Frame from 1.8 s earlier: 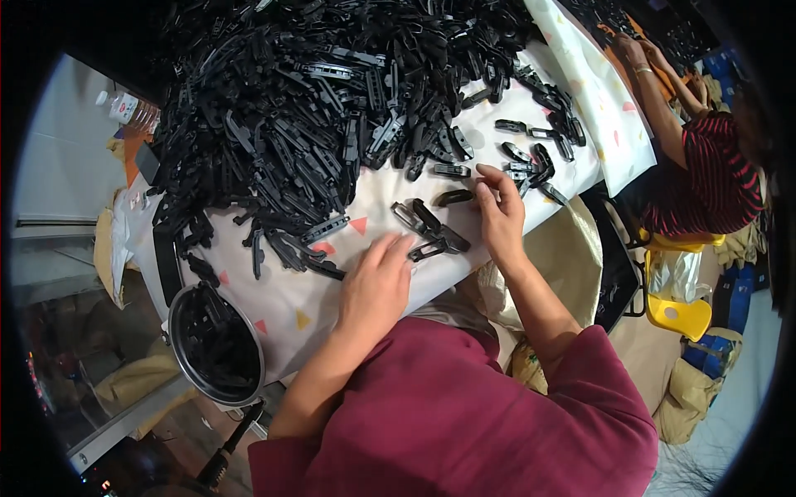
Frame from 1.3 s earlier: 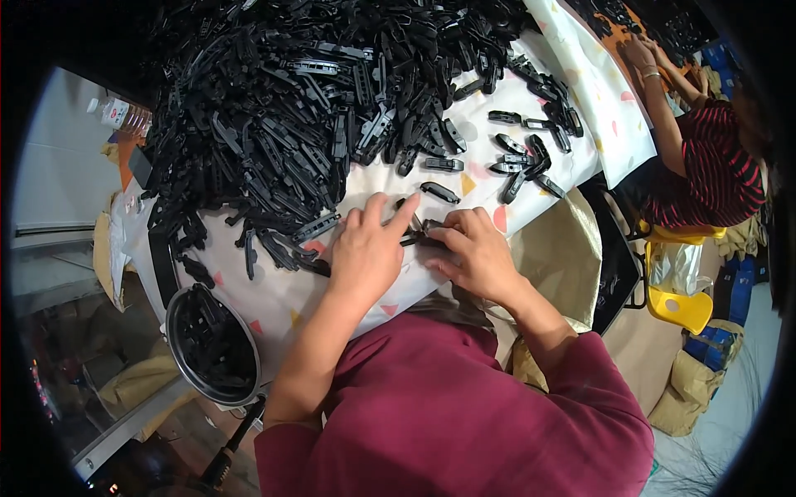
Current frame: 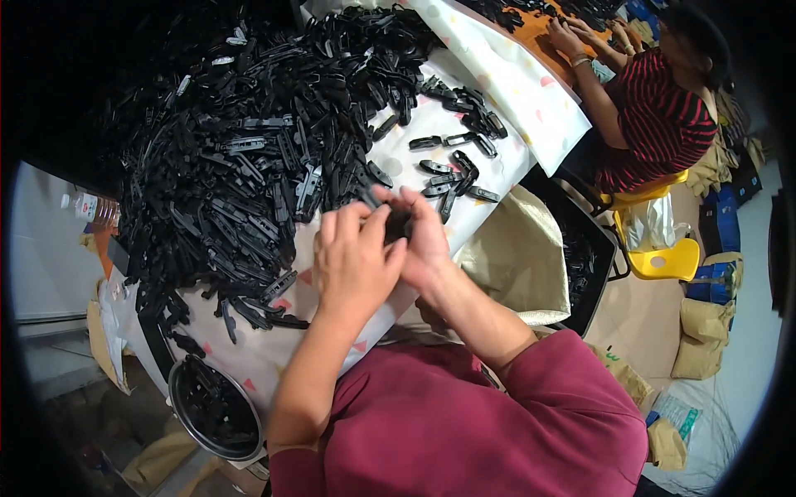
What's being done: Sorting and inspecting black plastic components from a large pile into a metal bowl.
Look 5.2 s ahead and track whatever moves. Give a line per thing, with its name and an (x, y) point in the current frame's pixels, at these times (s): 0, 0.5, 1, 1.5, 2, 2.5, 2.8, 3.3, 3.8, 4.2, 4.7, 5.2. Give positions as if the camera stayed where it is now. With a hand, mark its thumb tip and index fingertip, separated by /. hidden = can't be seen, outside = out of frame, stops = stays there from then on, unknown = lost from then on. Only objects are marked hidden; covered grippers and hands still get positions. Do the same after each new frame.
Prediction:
handful of black plastic frames: (396, 221) (467, 103) (467, 103) (467, 103) (461, 99) (478, 80) (485, 71) (485, 71) (485, 71) (485, 71) (485, 71) (479, 71)
bunch of short black plastic pieces: (453, 179) (453, 179) (453, 179) (413, 203) (407, 220) stops
pair of black plastic pieces: hidden hidden hidden hidden hidden hidden (446, 101) (440, 96) (409, 151) (417, 157) stops
left hand: (395, 243)/(383, 208) (353, 289)/(340, 260) (348, 324)/(339, 302) (363, 317)/(359, 295) (365, 322)/(362, 303) (361, 331)/(358, 311) stops
right hand: (404, 189)/(378, 189) (505, 86)/(503, 85) (489, 168)/(488, 146) (408, 166)/(417, 147) (448, 136)/(465, 106) (511, 80)/(510, 67) (481, 108)/(472, 94) (452, 96)/(448, 90) (429, 158)/(425, 139) (433, 87)/(434, 86) (428, 111)/(423, 98) (475, 117)/(492, 94)

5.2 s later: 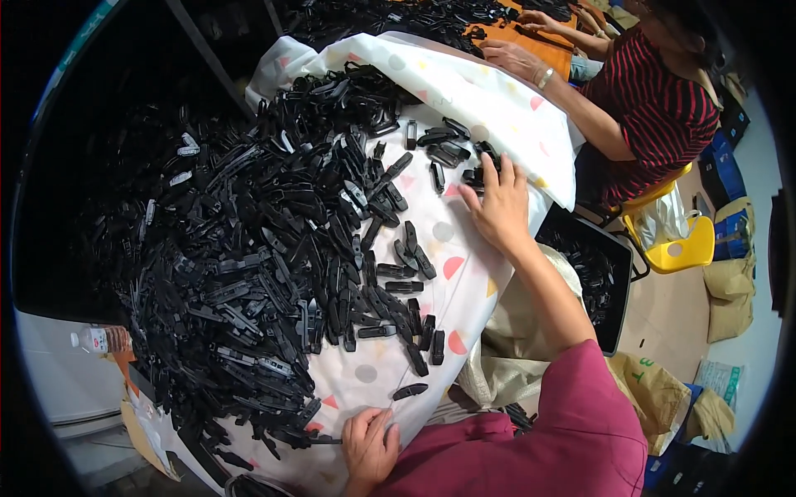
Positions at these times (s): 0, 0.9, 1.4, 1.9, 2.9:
handful of black plastic frames: (464, 152) (406, 98) (406, 98) (406, 98) hidden
heap of black plastic components: (234, 263) (234, 263) (234, 263) (234, 263) (246, 281)
left hand: (397, 430)/(389, 414) (396, 428)/(390, 417) (393, 427)/(387, 416) (397, 428)/(390, 415) (179, 318)/(171, 316)
right hand: (467, 183)/(482, 152) (483, 84)/(475, 82) (447, 155)/(453, 133) (405, 170)/(389, 161) (312, 204)/(311, 192)

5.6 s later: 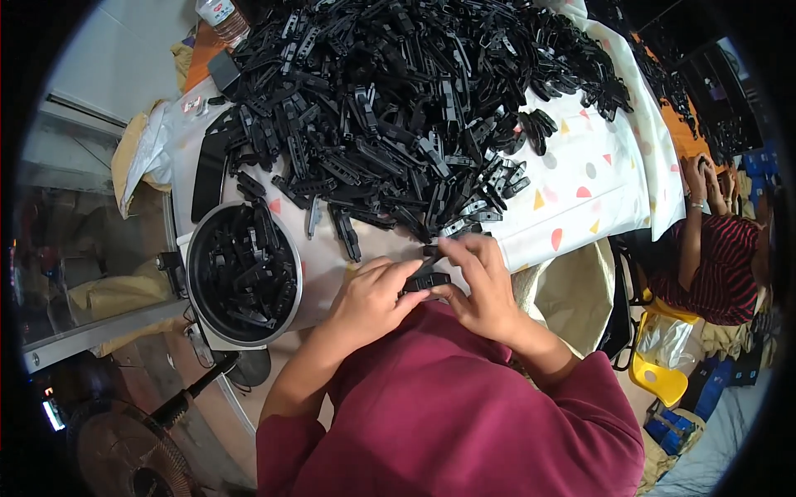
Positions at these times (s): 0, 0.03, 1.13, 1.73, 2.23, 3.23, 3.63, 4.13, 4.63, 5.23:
black plastic clip: (425, 281) (426, 280) (387, 231) (410, 288) (360, 313) hidden hidden hidden hidden hidden
black plastic clip: hidden hidden (437, 248) (438, 273) (368, 293) (287, 272) (287, 272) (287, 272) hidden hidden
black plastic clip: hidden hidden hidden hidden hidden (391, 240) (426, 250) (442, 261) (438, 203) (411, 206)
left hand: (424, 295)/(416, 262) (422, 297)/(416, 264) (418, 250)/(420, 234) (434, 299)/(426, 261) (362, 305)/(348, 279) (393, 255)/(384, 241) (413, 259)/(419, 238) (426, 273)/(436, 245) (429, 191)/(431, 185) (432, 230)/(431, 222)
right hand: (443, 273)/(447, 244) (442, 278)/(446, 249) (452, 268)/(445, 247) (440, 284)/(450, 248) (436, 297)/(440, 264) (448, 248)/(457, 233) (442, 267)/(441, 258) (452, 281)/(457, 245) (468, 248)/(462, 236) (452, 256)/(455, 242)

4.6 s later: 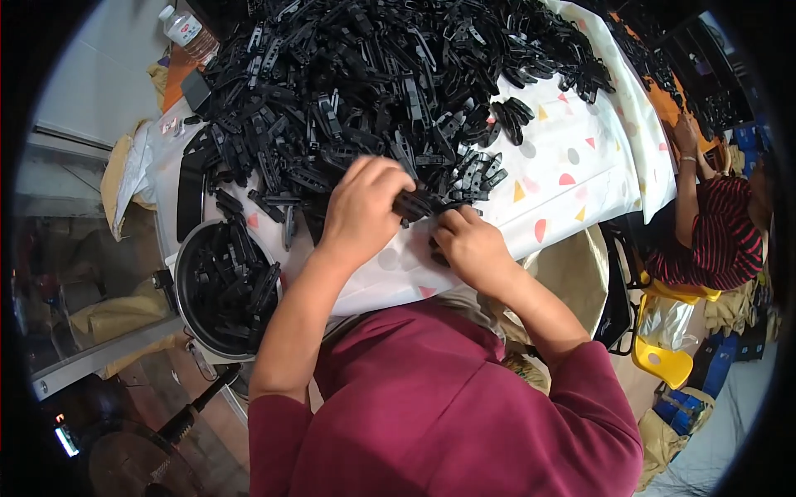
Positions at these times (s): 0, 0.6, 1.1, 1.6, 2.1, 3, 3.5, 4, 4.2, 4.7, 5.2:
black plastic clip: (410, 205) (378, 212) (382, 249) (373, 231) (365, 232) (349, 235) (228, 263) hidden hidden hidden hidden
black plastic clip: hidden (409, 254) (419, 243) (387, 220) (380, 225) (365, 237) (239, 267) hidden hidden hidden hidden
short black plastic piece: hidden hidden hidden (441, 261) (457, 236) (418, 232) (472, 214) (472, 228) (439, 243) (419, 264) hidden
black plastic clip: hidden hidden hidden hidden hidden hidden hidden (419, 217) (421, 237) (418, 253) (416, 281)
left hand: (401, 193)/(401, 187) (400, 235)/(401, 226) (413, 269)/(410, 238) (403, 247)/(388, 206) (386, 179)/(389, 174) (398, 235)/(378, 218) (259, 263)/(215, 243) (404, 226)/(402, 215) (409, 246)/(413, 230) (411, 262)/(417, 237) (398, 286)/(406, 261)
right hand: (448, 247)/(441, 236) (425, 259)/(426, 245) (434, 263)/(435, 251) (435, 282)/(449, 239) (453, 250)/(455, 231) (434, 235)/(427, 204) (481, 217)/(470, 205) (484, 230)/(475, 211) (458, 240)/(446, 222) (436, 268)/(429, 258) (443, 287)/(444, 260)

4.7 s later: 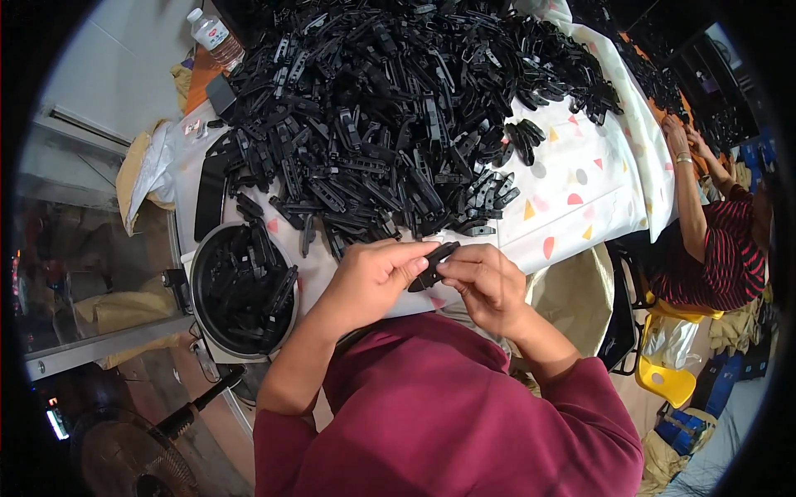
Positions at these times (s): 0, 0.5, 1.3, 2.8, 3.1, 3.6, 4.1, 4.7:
black plastic clip: (432, 263) (428, 291) (384, 229) hidden hidden (384, 240) (385, 266) (221, 291)
short black plastic piece: (470, 252) (470, 252) (461, 230) hidden hidden (408, 231) (408, 258) (226, 301)
black plastic clip: hidden hidden hidden hidden (481, 234) (442, 239) (448, 246) (223, 281)
left hand: (425, 271)/(432, 248) (410, 295)/(419, 271) (381, 209)/(389, 197) (416, 199)/(423, 196) (424, 205)/(424, 197) (426, 246)/(430, 216) (445, 274)/(424, 237) (244, 274)/(218, 262)
right hand: (448, 278)/(443, 267) (453, 299)/(455, 272) (479, 240)/(477, 224) (486, 245)/(492, 223) (484, 244)/(487, 228) (457, 259)/(458, 232) (451, 261)/(469, 228) (473, 241)/(484, 209)

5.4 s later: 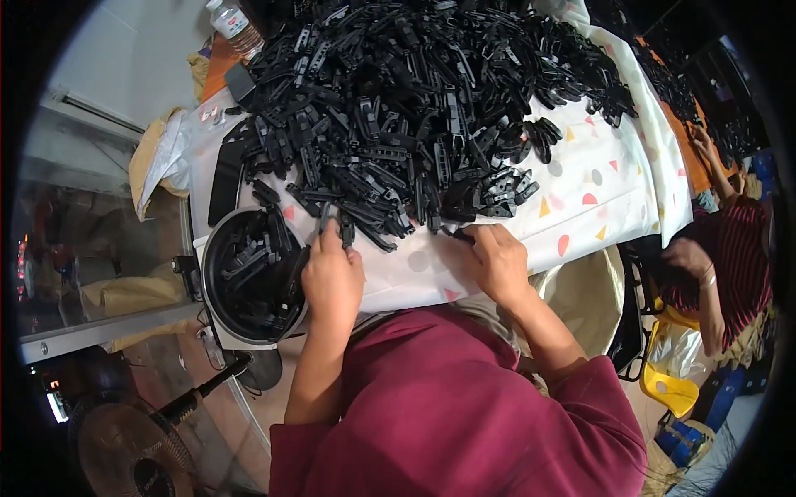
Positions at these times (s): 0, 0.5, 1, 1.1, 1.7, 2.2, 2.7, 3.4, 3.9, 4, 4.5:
black plastic clip: (347, 232) (391, 252) (388, 254) (387, 257) (431, 271) (432, 275) (406, 263) (379, 251) (390, 276) (405, 285) (360, 262)
short black plastic piece: (460, 235) (440, 259) (466, 249) (470, 246) (441, 283) (442, 281) hidden hidden hidden hidden hidden
black plastic clip: hidden hidden hidden hidden hidden hidden hidden (386, 234) (429, 265) (428, 268) (368, 256)
short black plastic piece: hidden hidden hidden hidden hidden hidden (456, 220) (461, 232) (437, 277) (436, 278) hidden
left hand: (355, 247)/(335, 226) (365, 242)/(357, 231) (384, 267)/(378, 258) (379, 264)/(371, 256) (431, 272)/(435, 252) (437, 299)/(430, 265) (364, 248)/(374, 224) (393, 251)/(377, 248) (421, 284)/(421, 253) (428, 293)/(421, 262) (386, 260)/(369, 249)
right hand: (470, 244)/(472, 231) (461, 259)/(455, 242) (483, 247)/(478, 235) (486, 246)/(481, 235) (456, 287)/(456, 275) (447, 287)/(451, 264) (461, 236)/(465, 215) (471, 246)/(462, 223) (436, 288)/(437, 271) (441, 282)/(444, 260) (491, 227)/(495, 207)

